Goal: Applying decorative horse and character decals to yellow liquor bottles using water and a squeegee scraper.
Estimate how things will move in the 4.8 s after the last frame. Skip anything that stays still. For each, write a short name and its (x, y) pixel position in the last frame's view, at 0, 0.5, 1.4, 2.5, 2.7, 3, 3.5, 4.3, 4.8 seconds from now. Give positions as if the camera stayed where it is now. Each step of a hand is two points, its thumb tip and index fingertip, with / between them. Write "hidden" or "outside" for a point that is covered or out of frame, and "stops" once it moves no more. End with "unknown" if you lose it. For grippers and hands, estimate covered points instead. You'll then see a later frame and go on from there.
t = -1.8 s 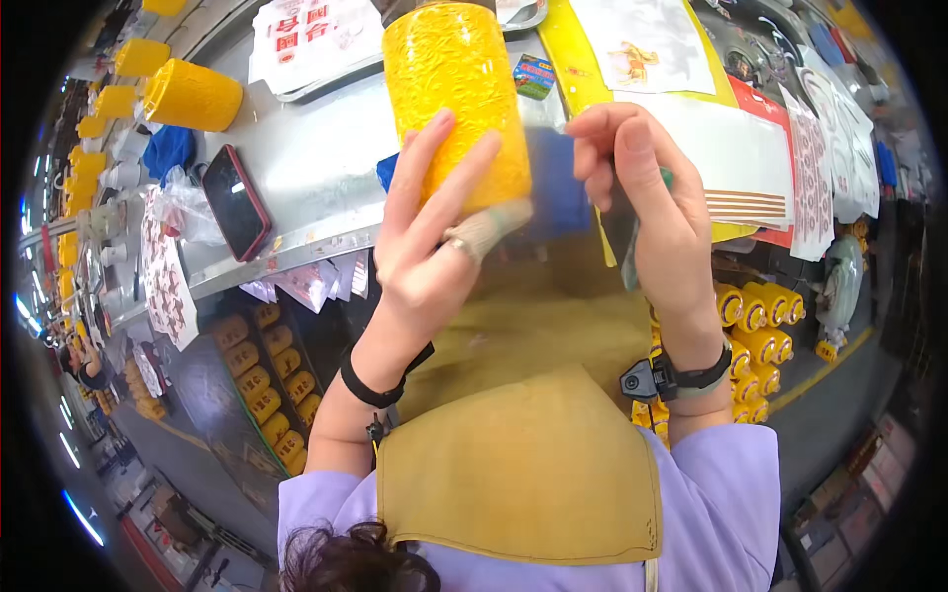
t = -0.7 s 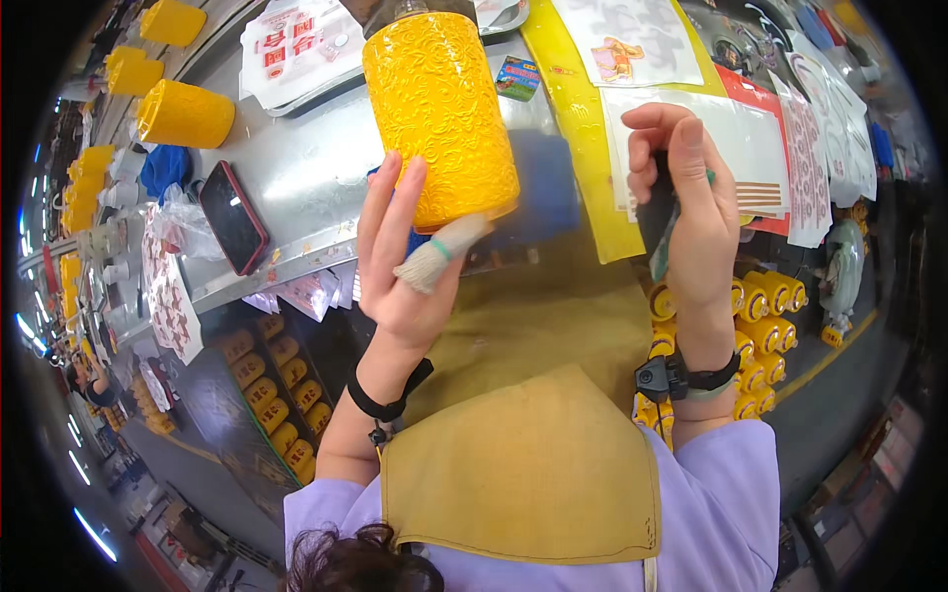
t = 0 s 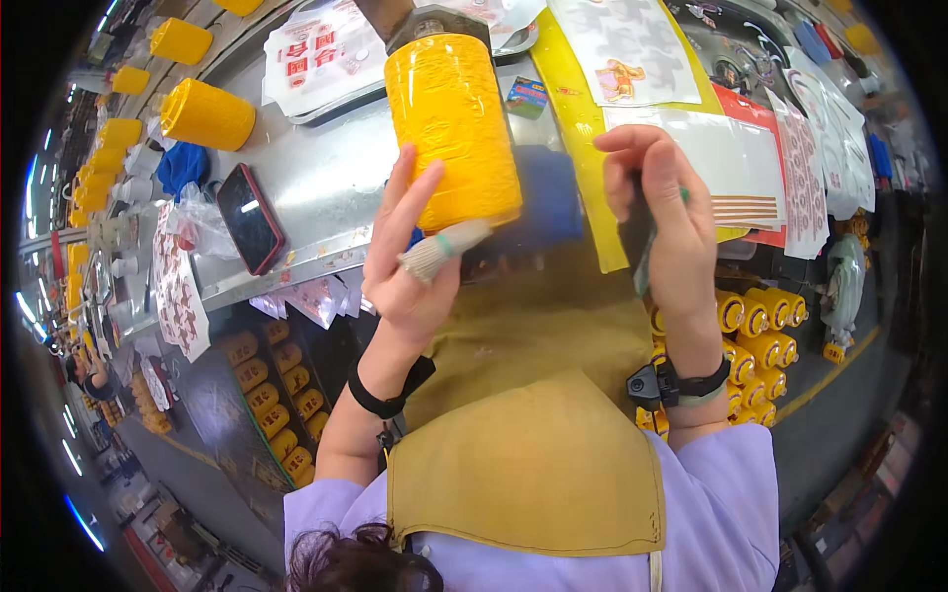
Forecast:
green and black squeegee: (640, 234) hidden hidden hidden hidden hidden (608, 29) (546, 112) (538, 107)
horse decal: (619, 80) (619, 80) (640, 65) hidden hidden hidden (497, 76) (461, 124) (449, 126)
left hand: (476, 228)/(488, 218) (522, 230)/(507, 227) (493, 220)/(414, 134) (491, 223)/(418, 136) (490, 225)/(417, 137) (485, 221)/(418, 138) (502, 242)/(392, 110) (434, 117)/(417, 86) (406, 122)/(402, 92)
right hand: (661, 140)/(597, 151) (596, 176)/(565, 191) (650, 89)/(649, 70) (682, 52)/(696, 61) (721, 45)/(735, 48) (726, 64)/(740, 63) (543, 46)/(546, 39) (476, 110)/(501, 106) (473, 106)/(496, 105)

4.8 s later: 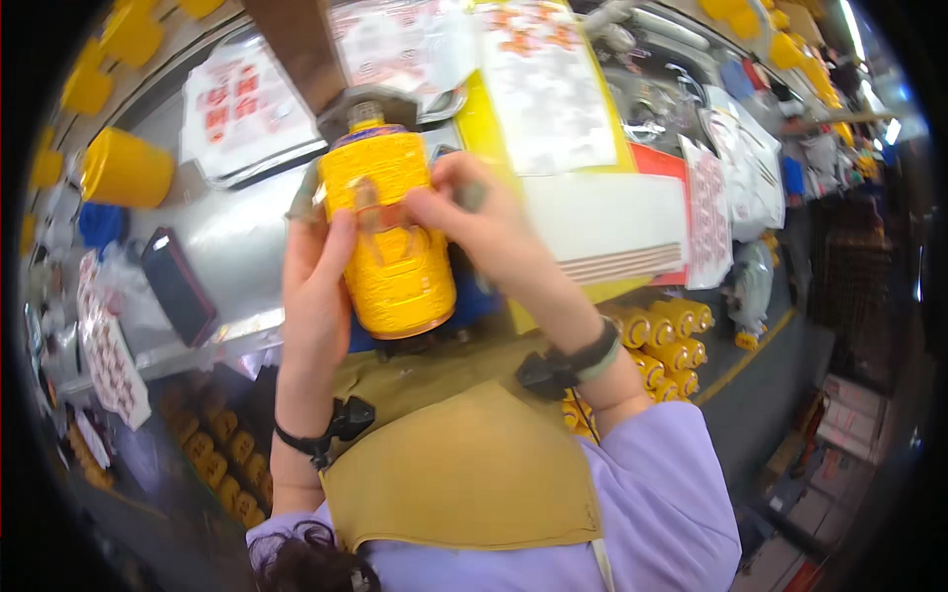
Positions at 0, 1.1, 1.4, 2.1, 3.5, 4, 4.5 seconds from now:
green and black squeegee: (468, 197) (492, 231) (492, 231) (497, 231) (502, 221) (491, 202) (410, 160)
horse decal: (382, 218) (404, 213) (403, 214) (409, 215) (398, 218) (395, 216) (404, 212)
left hand: (339, 211)/(331, 165) (363, 215)/(339, 160) (360, 217)/(336, 159) (372, 221)/(345, 166) (386, 246)/(341, 176) (388, 242)/(341, 172) (403, 244)/(347, 169)
right hand: (407, 199)/(426, 189) (429, 197)/(445, 187) (429, 199)/(444, 187) (433, 193)/(450, 182) (453, 180)/(444, 192) (424, 198)/(438, 199) (440, 150)/(380, 129)

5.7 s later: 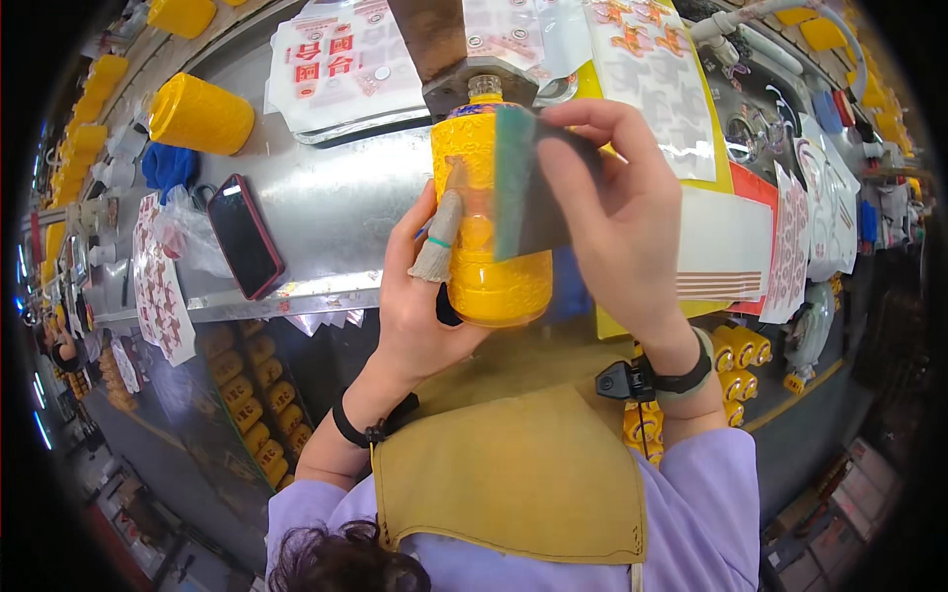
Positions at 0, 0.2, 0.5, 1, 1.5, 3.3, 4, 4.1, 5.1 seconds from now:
green and black squeegee: (539, 184) (584, 177) (587, 182) (569, 172) (584, 169) (506, 237) (545, 198) (537, 207) (481, 197)
horse decal: (476, 198) (483, 201) (476, 201) (485, 202) (489, 205) (508, 192) (482, 199) stops
left hand: (507, 299)/(456, 195) (518, 312)/(453, 188) (526, 309)/(515, 201) (513, 298)/(463, 203) (520, 301)/(475, 195) (499, 293)/(426, 192) (521, 305)/(447, 182) (526, 305)/(458, 180) (506, 289)/(447, 198)
right hand: (548, 152)/(553, 123) (593, 150)/(597, 133) (598, 155)/(596, 134) (514, 181)/(543, 144) (530, 172)/(541, 152) (534, 280)/(501, 286) (582, 154)/(594, 131) (568, 165)/(582, 145) (539, 176)/(506, 152)

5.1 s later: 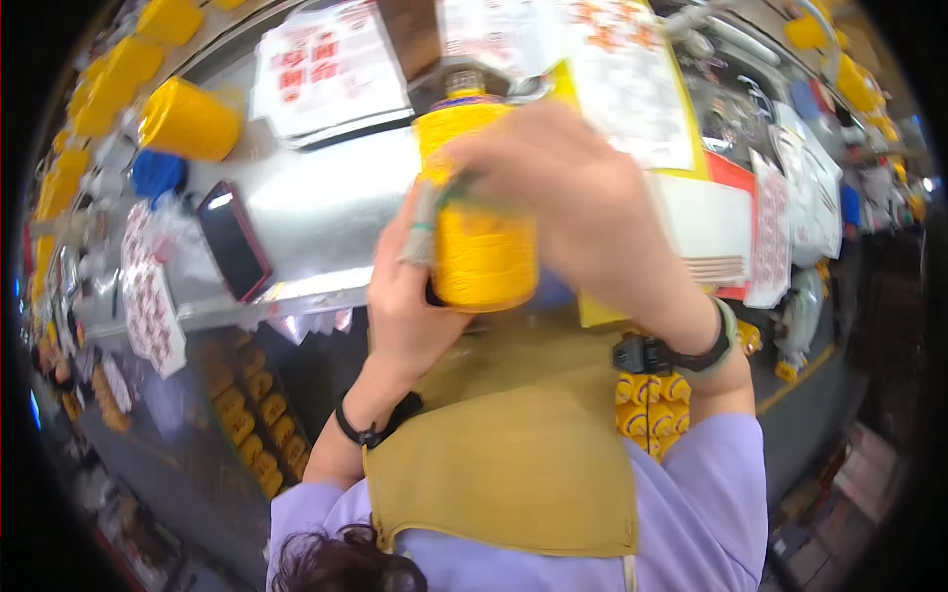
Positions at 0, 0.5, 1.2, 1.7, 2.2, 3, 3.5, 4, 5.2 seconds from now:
green and black squeegee: (456, 186) (619, 83) (678, 123) (710, 149) (553, 255) (573, 260) stops
small Chinese character decal: hidden hidden hidden (672, 143) (470, 258) (480, 264) stops
left hand: (487, 282)/(425, 194) (494, 283)/(449, 185) (487, 282)/(414, 185) (495, 280)/(422, 184) (472, 260)/(420, 174) (467, 260)/(417, 173) unknown
right hand: (511, 164)/(479, 142) (641, 69)/(631, 54) (725, 124)/(716, 123) (670, 144)/(677, 138) (498, 257)/(518, 237) (505, 257)/(527, 237) (503, 257)/(528, 238) (508, 257)/(530, 234) (515, 254)/(532, 228)

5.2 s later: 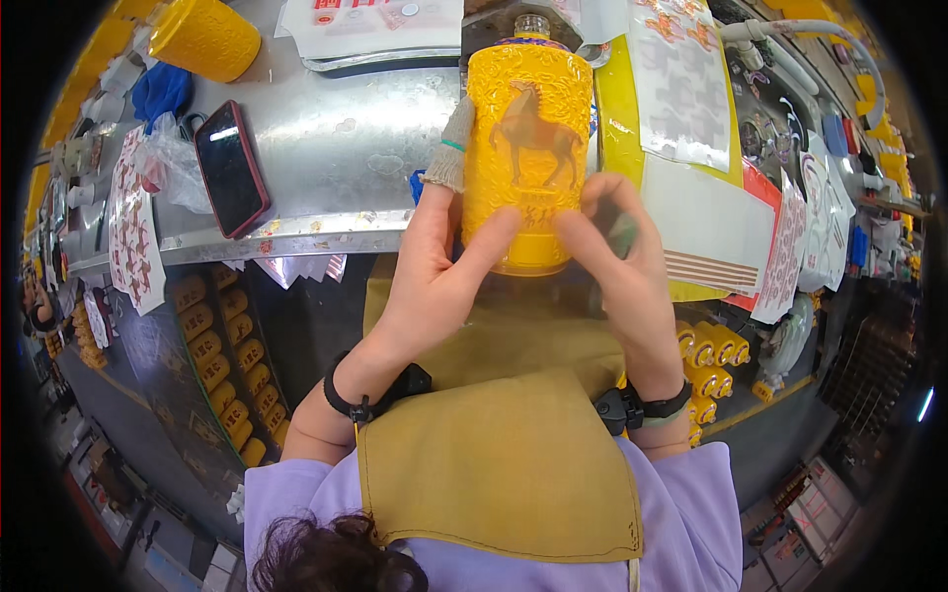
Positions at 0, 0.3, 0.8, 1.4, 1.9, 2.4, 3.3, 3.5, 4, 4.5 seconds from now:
green and black squeegee: (621, 237) (579, 245) (579, 173) (580, 274) (651, 223) (651, 230) (532, 145) (527, 172) (515, 207) (503, 239)
right hand: (563, 218)/(581, 195) (598, 227)/(604, 182) (601, 181)/(577, 129) (609, 270)/(604, 260) (665, 220)/(675, 181) (669, 222)/(674, 185) (572, 157)/(536, 118) (570, 177)/(541, 148) (520, 276)/(497, 251) (532, 288)/(507, 286)

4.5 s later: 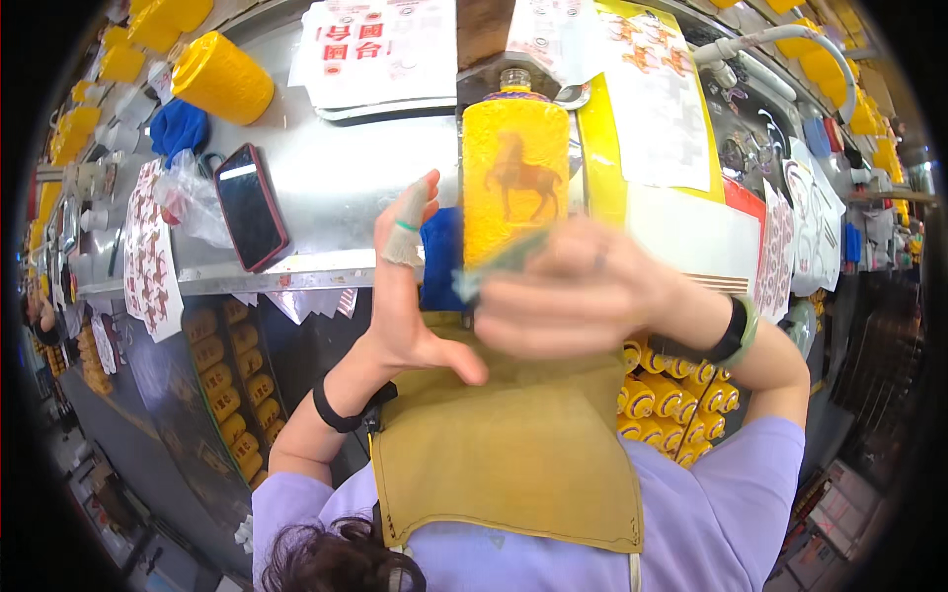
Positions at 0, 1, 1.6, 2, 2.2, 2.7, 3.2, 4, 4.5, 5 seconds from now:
green and black squeegee: (498, 266) (601, 170) (587, 171) (587, 170) (592, 164) (518, 175) (562, 63) (655, 201) (654, 246) (659, 186)
horse decal: (521, 178) (504, 178) (509, 184) (508, 182) (499, 182) (512, 179) (525, 176) hidden hidden hidden
small Chinese character decal: hidden hidden (510, 243) (505, 246) (496, 249) (531, 245) (530, 245) hidden hidden hidden
left hand: (489, 348)/(418, 181) (544, 306)/(543, 184) (520, 279)/(494, 183) (527, 277)/(485, 172) (520, 285)/(463, 178) (519, 275)/(458, 178) (508, 271)/(462, 188) (516, 282)/(451, 179) (507, 282)/(484, 193) (500, 284)/(487, 203)
right hand: (526, 309)/(503, 306) (621, 147)/(609, 121) (541, 171)/(557, 147) (540, 175)/(561, 143) (585, 157)/(589, 118) (548, 195)/(530, 149) (572, 98)/(569, 66) (679, 195)/(673, 168) (620, 227)/(637, 215) (633, 170)/(632, 161)

